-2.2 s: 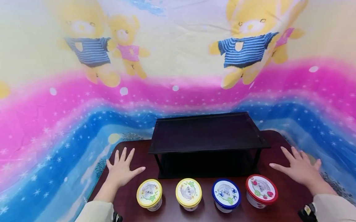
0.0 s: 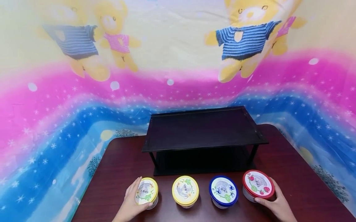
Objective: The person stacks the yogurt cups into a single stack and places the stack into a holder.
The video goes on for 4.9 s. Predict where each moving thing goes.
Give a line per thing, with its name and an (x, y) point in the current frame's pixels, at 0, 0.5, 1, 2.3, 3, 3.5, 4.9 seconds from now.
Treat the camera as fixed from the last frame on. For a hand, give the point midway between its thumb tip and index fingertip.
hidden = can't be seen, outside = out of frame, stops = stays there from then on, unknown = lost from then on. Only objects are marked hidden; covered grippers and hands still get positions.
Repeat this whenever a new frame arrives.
yogurt cup with yellow lid: (146, 193) (146, 193) (146, 193) (147, 189) (157, 179) (173, 172) (231, 166)
left hand: (148, 190) (147, 190) (147, 192) (146, 188) (157, 178) (173, 171) (232, 164)

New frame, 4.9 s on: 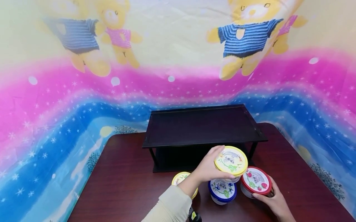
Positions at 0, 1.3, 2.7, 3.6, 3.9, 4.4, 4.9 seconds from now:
yogurt cup with yellow lid: (231, 163) (262, 171) (262, 174) stops
yogurt cup with red lid: (255, 183) (255, 188) stops
left hand: (232, 160) (261, 166) (241, 169) (205, 175) (195, 177) (186, 183) (185, 187)

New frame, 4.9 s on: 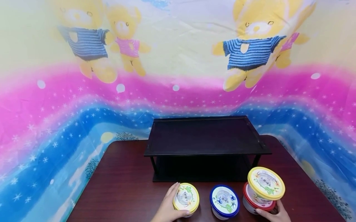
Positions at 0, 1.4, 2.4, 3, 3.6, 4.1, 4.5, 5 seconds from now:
yogurt cup with yellow lid: (186, 199) (187, 198) (204, 181) (224, 174) (247, 166) (266, 166) (273, 169) (275, 171)
left hand: (187, 198) (187, 197) (204, 180) (224, 172) (246, 162) (264, 160) (272, 163) (274, 165)

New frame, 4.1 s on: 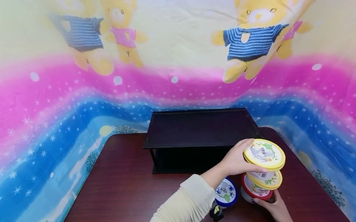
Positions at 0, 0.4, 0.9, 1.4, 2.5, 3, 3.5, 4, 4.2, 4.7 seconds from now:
yogurt cup with yellow lid: (264, 158) (271, 161) (273, 163) stops
left hand: (263, 153) (271, 155) (272, 157) (271, 156) (245, 170) (234, 181) (227, 189) (224, 192) stops

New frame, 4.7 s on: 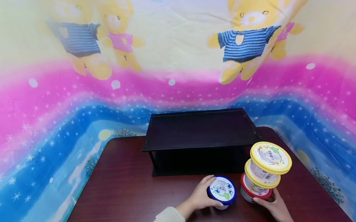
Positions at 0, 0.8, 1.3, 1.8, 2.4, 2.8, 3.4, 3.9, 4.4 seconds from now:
yogurt cup with blue lid: (222, 191) (223, 179) (225, 162) (234, 144) (252, 132) (266, 133) (279, 141) stops
left hand: (222, 191) (222, 178) (224, 160) (232, 142) (249, 128) (262, 128) (275, 135) (278, 135) (272, 136)

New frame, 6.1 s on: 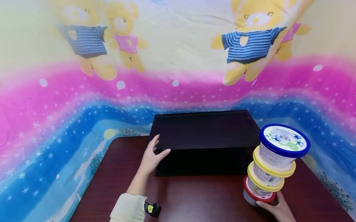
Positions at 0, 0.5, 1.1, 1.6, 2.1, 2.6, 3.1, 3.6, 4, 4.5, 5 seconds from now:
yogurt cup with yellow lid: (265, 184) (265, 184) (264, 184) (264, 183) (262, 182) (260, 178) (256, 172) (253, 165) (247, 156) (237, 146) (229, 129)
yogurt cup with yellow lid: (273, 169) (273, 169) (272, 168) (271, 167) (268, 166) (267, 160) (264, 153) (260, 145) (252, 134) (241, 123) (232, 104)
yogurt cup with blue lid: (283, 146) (283, 146) (283, 146) (283, 146) (277, 145) (276, 138) (274, 131) (270, 118) (260, 106) (248, 90) (239, 66)
yogurt cup with red lid: (258, 197) (257, 196) (257, 196) (257, 195) (256, 195) (254, 192) (250, 186) (246, 182) (242, 173) (233, 165) (226, 149)
left hand: (165, 142) (152, 145) stops
right hand: (266, 191) (266, 191) (264, 189) (264, 189) (263, 189) (261, 187) (258, 181) (257, 177) (251, 167) (241, 157) (233, 140)

